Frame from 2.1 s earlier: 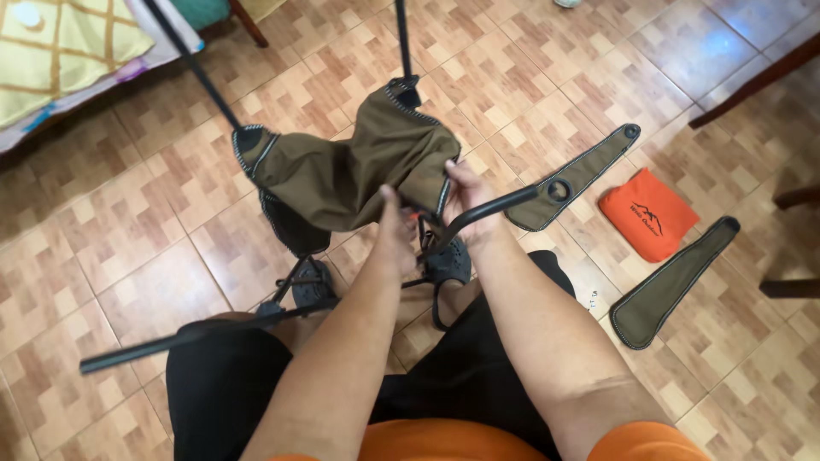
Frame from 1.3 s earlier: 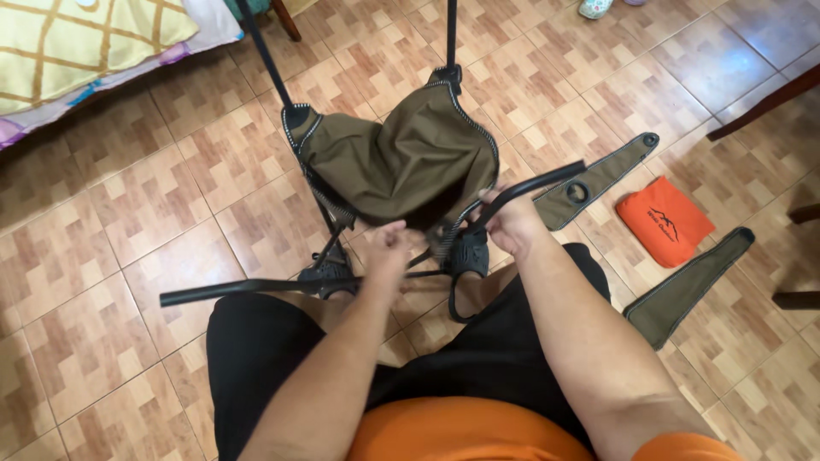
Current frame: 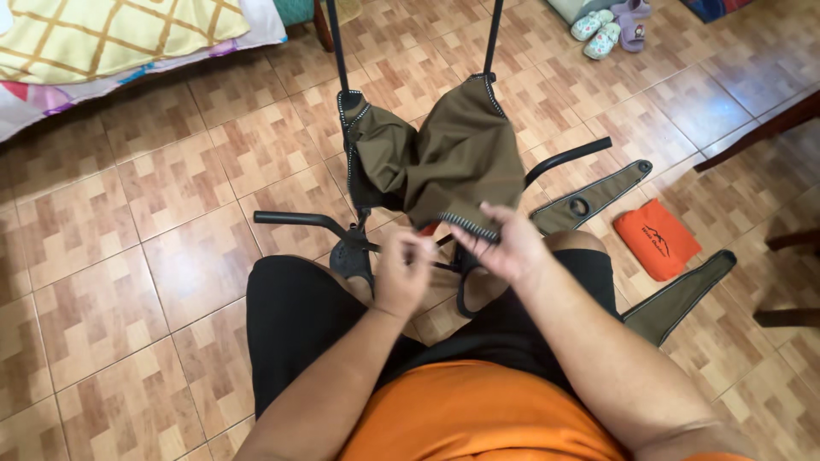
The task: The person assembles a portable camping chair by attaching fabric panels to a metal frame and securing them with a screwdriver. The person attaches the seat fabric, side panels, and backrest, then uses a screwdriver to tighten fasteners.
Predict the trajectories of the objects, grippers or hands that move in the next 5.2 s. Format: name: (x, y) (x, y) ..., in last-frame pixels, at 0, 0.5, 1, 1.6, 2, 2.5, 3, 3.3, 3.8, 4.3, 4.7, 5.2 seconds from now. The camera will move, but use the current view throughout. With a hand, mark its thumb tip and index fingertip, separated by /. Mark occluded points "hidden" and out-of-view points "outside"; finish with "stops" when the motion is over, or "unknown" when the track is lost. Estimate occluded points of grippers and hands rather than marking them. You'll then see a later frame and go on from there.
olive chair seat fabric: (436, 160) (432, 154) (414, 161) (404, 169) (397, 174) (398, 173) (398, 178) (400, 173) (397, 168) (411, 164) stops
black metal folding chair frame: (429, 224) (429, 224) (429, 224) (419, 237) (405, 243) (402, 250) (401, 256) (408, 255) (420, 220) stops
left hand: (428, 241)/(425, 241) (416, 193)/(419, 211) (400, 261)/(386, 228) (319, 224)/(289, 187) (271, 220)/(266, 205) (275, 243)/(264, 229) (279, 246)/(265, 241) (310, 255)/(296, 251) (335, 260)/(334, 250) (347, 238)/(356, 238) (350, 240)/(360, 228) (356, 234)/(361, 239)
right hand: (488, 208)/(479, 208) (500, 247)/(471, 258) (398, 216)/(378, 187) (297, 168)/(287, 159) (292, 207)/(268, 196) (283, 216)/(262, 210) (307, 217)/(278, 216) (340, 225)/(313, 223) (381, 251)/(365, 247) (391, 269)/(405, 257) (399, 258)/(407, 232) (429, 229)/(424, 237)

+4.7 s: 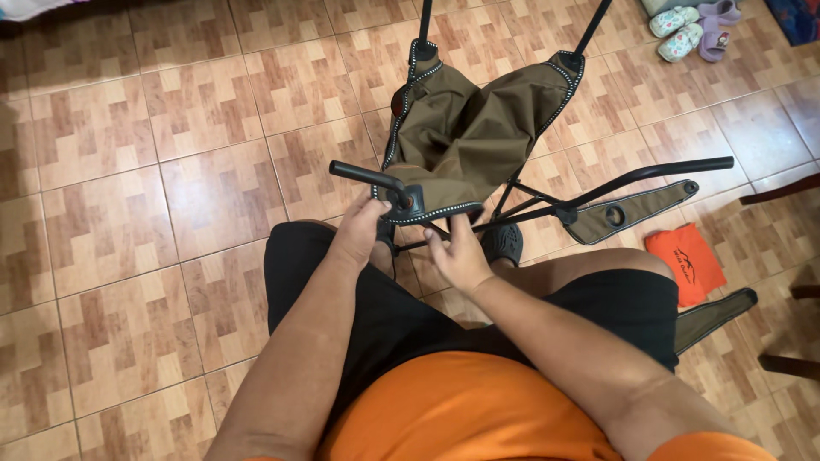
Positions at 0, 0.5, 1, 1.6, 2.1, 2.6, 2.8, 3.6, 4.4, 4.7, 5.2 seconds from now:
olive chair seat fabric: (471, 131) (467, 133) (458, 134) (453, 146) (455, 138) (456, 114) (454, 124) (449, 132) (518, 125) (534, 133) (541, 137)
left hand: (385, 203)/(397, 193) (390, 198)/(393, 205) (368, 195)/(377, 198) (373, 196)/(370, 186) (424, 282)/(422, 279) (443, 165)/(438, 150) (411, 160)/(413, 158) (371, 145)/(385, 146) (619, 161)/(660, 127) (644, 183)/(688, 154) (676, 186)/(698, 174)
right hand: (430, 233)/(442, 207) (465, 209)/(458, 216) (468, 208)/(467, 214) (479, 231)/(478, 222) (481, 194)/(488, 187) (476, 206)/(465, 199) (477, 188)/(458, 188) (458, 200)/(458, 193) (681, 158)/(677, 121) (673, 193)/(701, 155) (671, 190)/(669, 183)

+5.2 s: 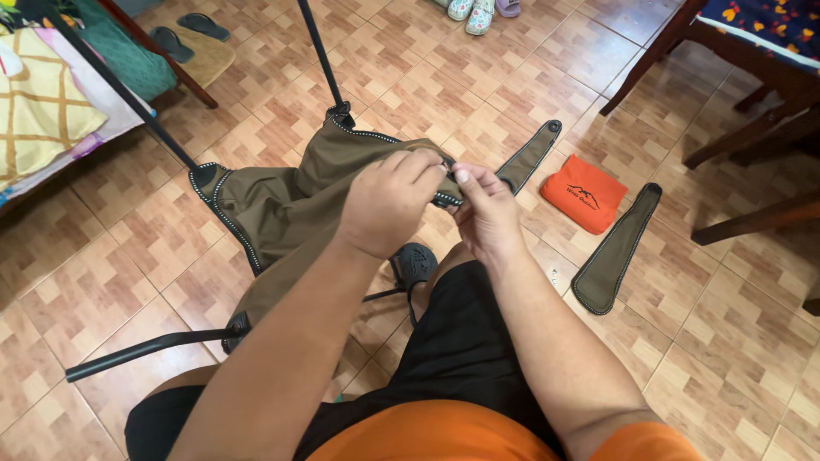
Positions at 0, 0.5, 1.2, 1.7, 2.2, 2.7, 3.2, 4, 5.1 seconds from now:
olive chair seat fabric: (314, 205) (295, 217) (300, 226) (296, 230) (304, 235) (307, 223) (306, 214) (285, 211) (306, 232)
left hand: (433, 188)/(442, 169) (399, 217)/(411, 197) (351, 300)/(356, 256) (361, 330)/(345, 296) (262, 325)/(254, 334) (220, 338)/(226, 329) (321, 323)/(327, 334) (286, 222)/(249, 172) (316, 327)/(299, 305)
right hand: (465, 173)/(461, 167) (438, 196)/(436, 187) (405, 240)/(413, 229) (408, 243)/(413, 216) (408, 235)/(414, 228) (432, 233)/(438, 230) (408, 275)/(433, 266) (306, 210)/(312, 169) (378, 319)/(379, 295)

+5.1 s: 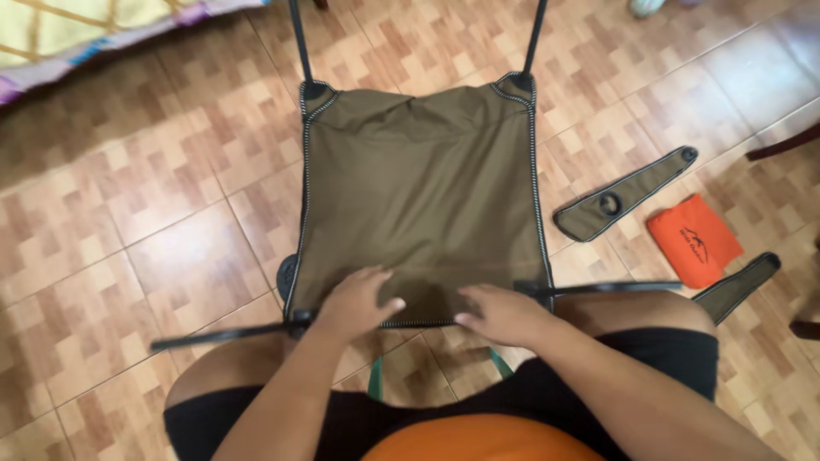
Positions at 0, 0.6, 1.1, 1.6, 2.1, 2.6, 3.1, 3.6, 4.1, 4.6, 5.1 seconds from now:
olive chair seat fabric: (420, 205) (422, 215) (438, 247) (433, 246) (440, 237) (445, 220) (446, 226) (448, 213) (446, 198) (455, 187) (462, 190)
black metal folding chair frame: (420, 243) (421, 257) (439, 287) (432, 254) (440, 237) (455, 240) stops
left hand: (402, 304)/(386, 273) (267, 281)/(277, 276) (363, 293)/(360, 279) (334, 245)/(347, 229) (378, 142)/(393, 163) (413, 104)/(422, 68) (445, 117)/(460, 111) (407, 65)/(435, 94) outside outside outside
right hand: (463, 319)/(466, 293) (577, 252)/(573, 254) (546, 249)/(547, 240) (550, 240)/(536, 232) (506, 160)/(492, 172) (572, 124)/(555, 118) (417, 55)/(447, 73) (458, 60)/(464, 62) (470, 167)/(472, 157) outside outside

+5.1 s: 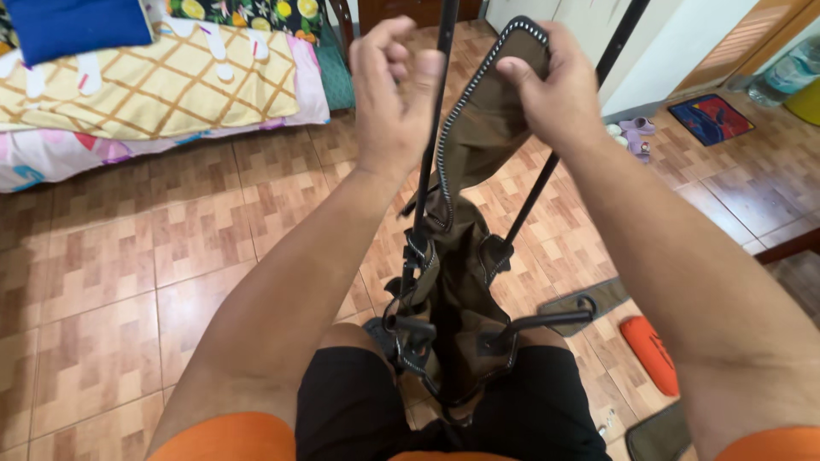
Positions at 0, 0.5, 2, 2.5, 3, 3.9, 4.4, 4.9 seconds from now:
olive chair seat fabric: (455, 237) (458, 251) (465, 215) (464, 223) (459, 219) (436, 280) (442, 275) (433, 270)
black metal folding chair frame: (451, 295) (451, 295) (451, 295) (451, 295) (451, 295) (437, 281) (441, 287) (430, 289)
left hand: (432, 60)/(410, 35) (483, 161)/(467, 159) outside (439, 6)/outside (421, 136)/(401, 103) (422, 311)/(419, 302) (387, 303)/(385, 297) (333, 326)/(328, 325)
right hand: (503, 63)/(518, 36) (515, 119)/(516, 80) unknown

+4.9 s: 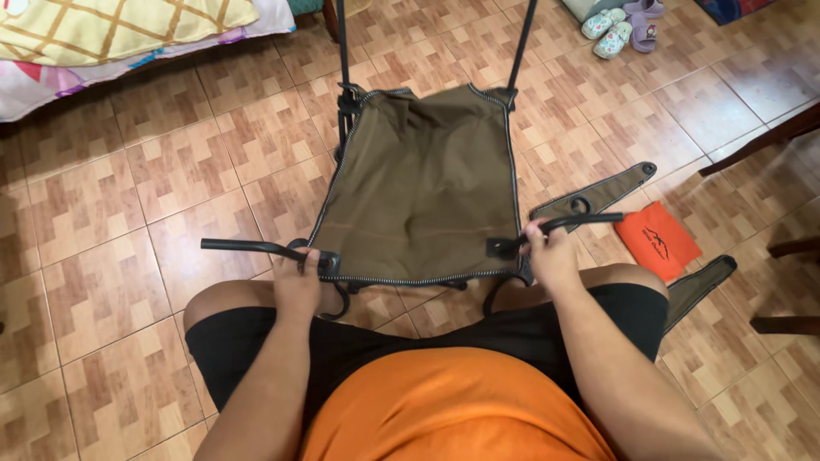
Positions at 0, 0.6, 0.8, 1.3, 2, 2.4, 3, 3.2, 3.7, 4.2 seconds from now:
olive chair seat fabric: (423, 190) (430, 199) (429, 203) (411, 173) stops
black metal folding chair frame: (423, 211) (429, 218) (424, 223) (397, 195) stops
olive armrest panel with cup holder: (593, 197) (593, 197) (593, 197) (593, 197) (593, 197) (600, 209) (637, 236) (667, 296) (680, 349) (563, 301)
left hand: (317, 252)/(313, 251) (347, 262)/(342, 260) (379, 291)/(354, 276) (668, 331)/(681, 281) (701, 267)/(686, 219) (705, 249)/(677, 207) (663, 229)/(617, 225) (633, 216)/(645, 246) (726, 318)/(743, 284) (609, 264)/(613, 221)
right hand: (528, 225)/(528, 227) (530, 229)/(532, 228) (527, 236)/(527, 231) (638, 268)/(632, 260) (576, 233)/(575, 230) (563, 239)/(563, 240) (679, 236)/(677, 227) (791, 304)/(780, 288) (776, 416)/(765, 415) (614, 317)/(604, 331)

